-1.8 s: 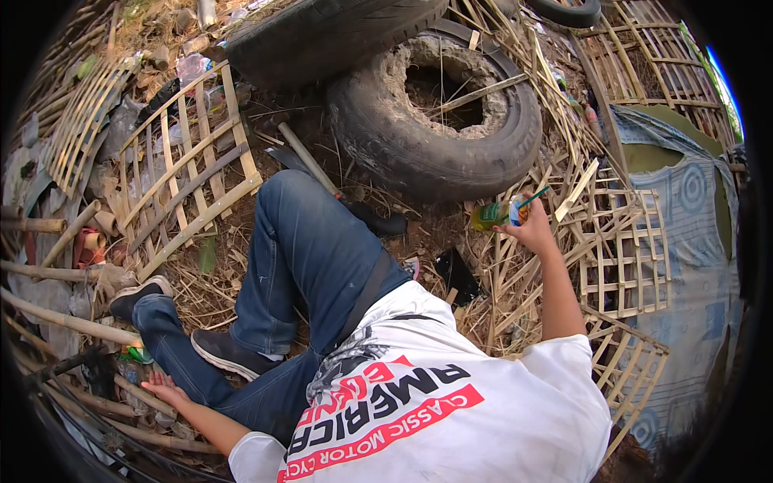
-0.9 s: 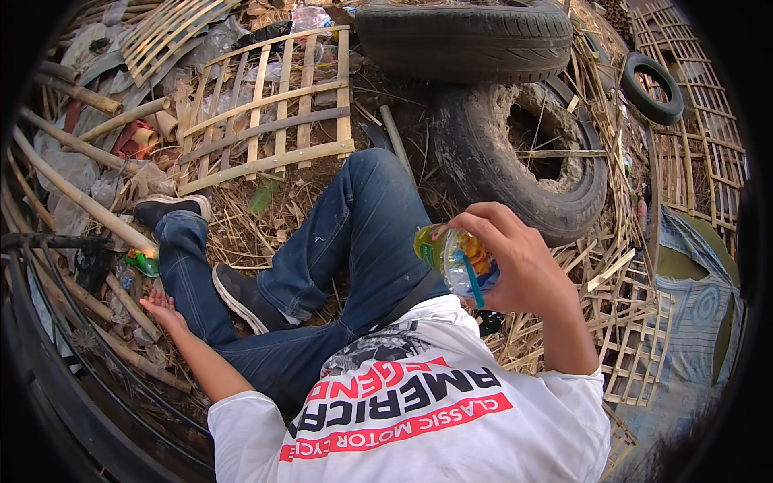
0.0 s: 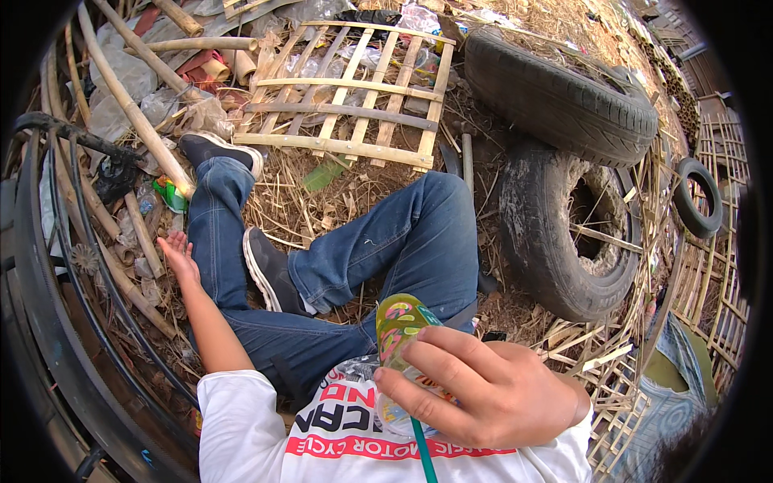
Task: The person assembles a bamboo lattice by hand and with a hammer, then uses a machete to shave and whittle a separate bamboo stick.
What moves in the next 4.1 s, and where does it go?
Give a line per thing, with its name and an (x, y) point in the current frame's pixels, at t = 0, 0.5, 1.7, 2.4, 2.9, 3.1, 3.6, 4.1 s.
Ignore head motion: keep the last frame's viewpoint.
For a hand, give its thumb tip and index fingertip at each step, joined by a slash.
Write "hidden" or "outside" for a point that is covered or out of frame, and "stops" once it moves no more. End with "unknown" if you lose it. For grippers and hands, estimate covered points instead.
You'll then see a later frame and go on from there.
plastic drink cup with green straw: (406, 353) (402, 359) (588, 305) (570, 329) (569, 322) (566, 325) (558, 324) (571, 313)
left hand: (156, 238)/(174, 230) (157, 238)/(175, 230) (153, 238)/(171, 229) (138, 244)/(159, 234) (142, 250)/(161, 240) (146, 250)/(164, 239) (151, 253)/(169, 242) (157, 252)/(172, 244)
right hand: (427, 395)/(399, 368) (429, 406)/(386, 389) (546, 353)/(575, 303) (551, 339)/(574, 335) (548, 333)/(578, 326) (547, 336)/(581, 328) (549, 340)/(584, 332) (532, 355)/(539, 360)

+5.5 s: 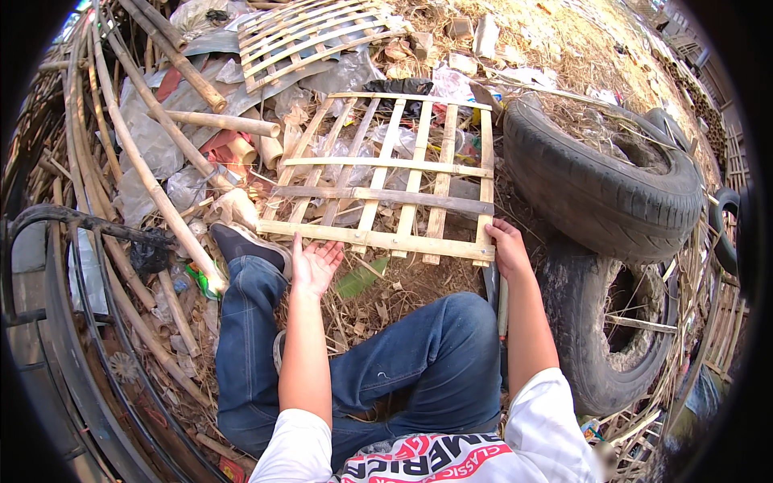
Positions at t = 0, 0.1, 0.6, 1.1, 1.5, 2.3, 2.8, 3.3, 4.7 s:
bamboo lattice panel: (386, 175) (388, 178) (391, 180) (391, 181) (397, 188) (406, 196) (405, 199) (415, 217) (355, 269)
left hand: (295, 232)/(325, 236) (298, 234)/(323, 241) (308, 244)/(329, 254) (290, 236)/(324, 235) (294, 259)/(332, 255) (305, 285)/(347, 273) (322, 306)/(332, 300) (297, 189)/(290, 209) (295, 378)/(305, 380)
right hand: (486, 225)/(481, 222) (488, 229)/(482, 227) (485, 240)/(482, 237) (495, 242)/(491, 237) (538, 246)/(528, 247) (443, 272)/(435, 260) (433, 260)/(427, 253) (443, 300)/(443, 290) (475, 164)/(483, 171)

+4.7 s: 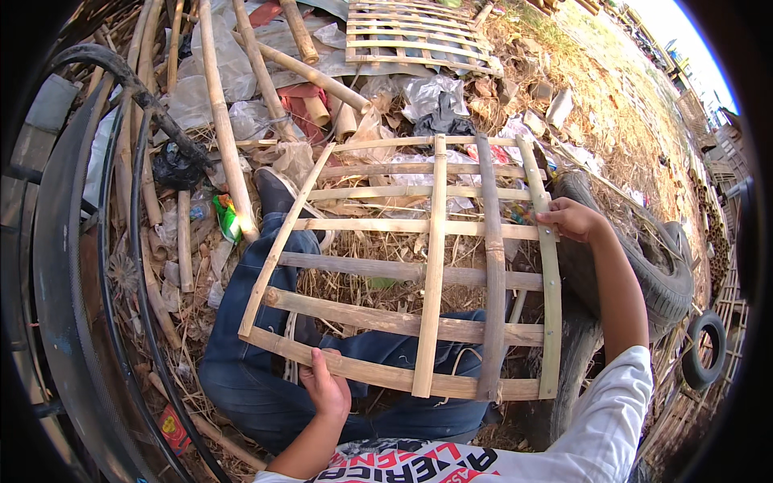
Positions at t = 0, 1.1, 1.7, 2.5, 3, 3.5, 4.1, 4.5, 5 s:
bamboo lattice panel: (405, 263) (430, 192) (437, 196) (441, 193) (438, 196) (438, 201) (444, 196) (440, 198) (438, 208)
gray stone block: hidden (509, 245) (509, 245) (506, 249) (500, 259) (491, 263) stops
left hand: (313, 350)/(321, 355) (414, 281)/(417, 284) (428, 266)/(434, 274) (423, 262)/(438, 272) (421, 266)/(435, 275) (413, 271)/(426, 280) (431, 289)/(418, 259) (419, 294)/(407, 270) (418, 292)/(407, 262)
right hand: (537, 214)/(540, 222) (515, 151)/(518, 144) (504, 270)/(508, 266) (489, 260)/(515, 244) (480, 274)/(512, 256) (472, 280)/(505, 260) (466, 281)/(484, 251) (466, 288)/(484, 252) (499, 395)/(504, 389)

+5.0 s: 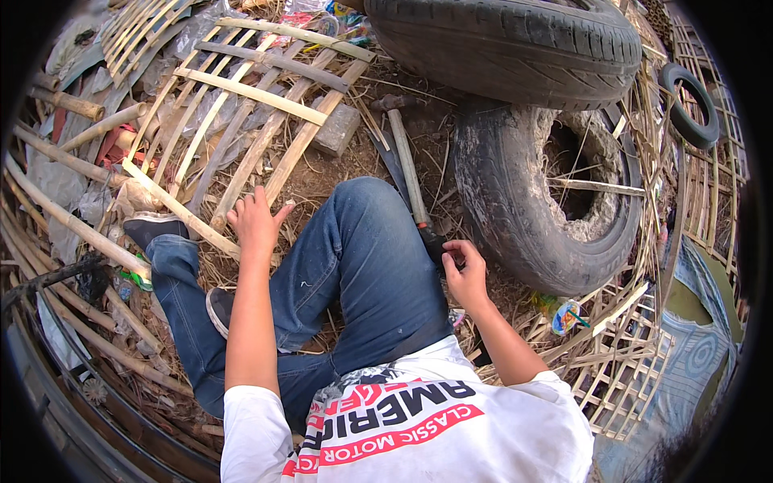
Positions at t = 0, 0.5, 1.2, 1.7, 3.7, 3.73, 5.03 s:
left hand: (290, 206)/(260, 190) (284, 208)/(247, 177) (264, 239)/(220, 219) (257, 244)/(217, 226) (333, 130)/(305, 95) (331, 129)/(304, 96) (339, 145)/(304, 101)
right hand: (448, 253)/(450, 243) (482, 274)/(483, 268) (480, 274)/(481, 264) (482, 271)/(482, 263) (328, 116)/(328, 112) (329, 116)/(329, 111) (323, 121)/(321, 117)

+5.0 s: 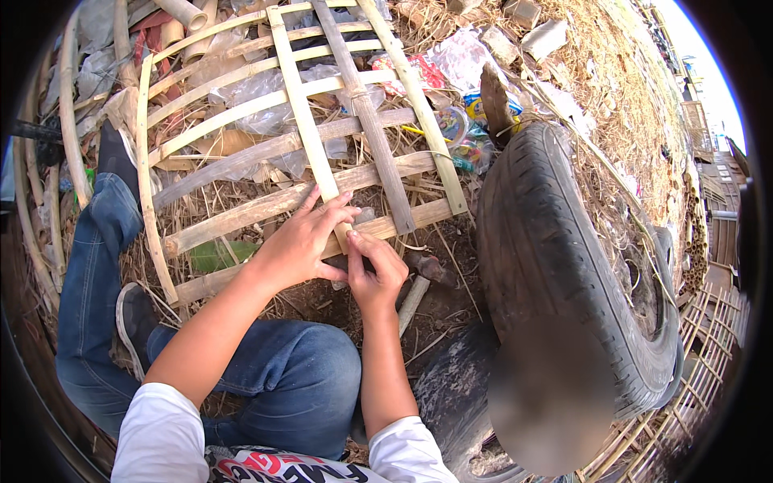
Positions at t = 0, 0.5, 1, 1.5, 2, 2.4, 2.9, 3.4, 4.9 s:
ball-peen hammer with pale handle: (414, 297) (414, 297) (414, 297) (414, 297) (414, 297) (414, 297) (414, 297) (414, 297) (402, 316)
left hand: (347, 278)/(354, 204) (344, 280)/(350, 208) (347, 274)/(349, 218) (348, 249)/(354, 215) (353, 242)/(358, 208) (351, 240)/(360, 209) (346, 238)/(358, 215) (347, 240)/(358, 217) (349, 237)/(346, 232)
right hand: (353, 239)/(355, 236) (348, 244)/(350, 239) (351, 243)/(351, 238) (357, 250)/(350, 240) (364, 245)/(353, 235) (361, 250)/(367, 233) (350, 236)/(355, 228) (349, 237)/(352, 230) (387, 330)/(408, 325)

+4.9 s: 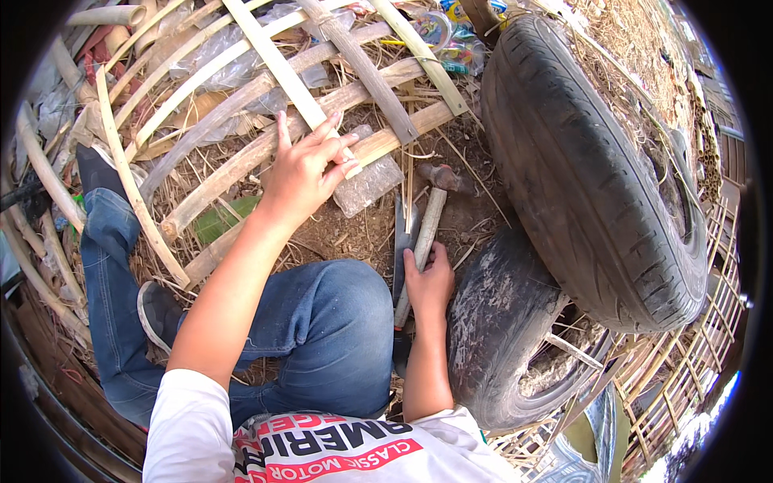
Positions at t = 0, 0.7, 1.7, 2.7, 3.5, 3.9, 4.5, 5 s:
bamboo lattice panel: (268, 94) (258, 98) (253, 98) (251, 102) (251, 102) (247, 104) stops
ball-peen hammer with pale handle: (425, 237) (427, 244) (390, 239) (382, 233) (384, 234) (375, 234) (378, 234) (384, 233)
left hand: (349, 161)/(345, 157) (356, 162)/(357, 139) (352, 162)/(359, 140) (357, 163)/(359, 143) (357, 163)/(362, 142) (357, 161)/(359, 150) stops
right hand: (411, 253)/(432, 245) (435, 266)/(415, 285) (410, 258)/(395, 282) (407, 246)/(392, 272) (411, 249)/(397, 274) (409, 249)/(398, 275) (411, 256)/(396, 279) (418, 251)/(402, 279)

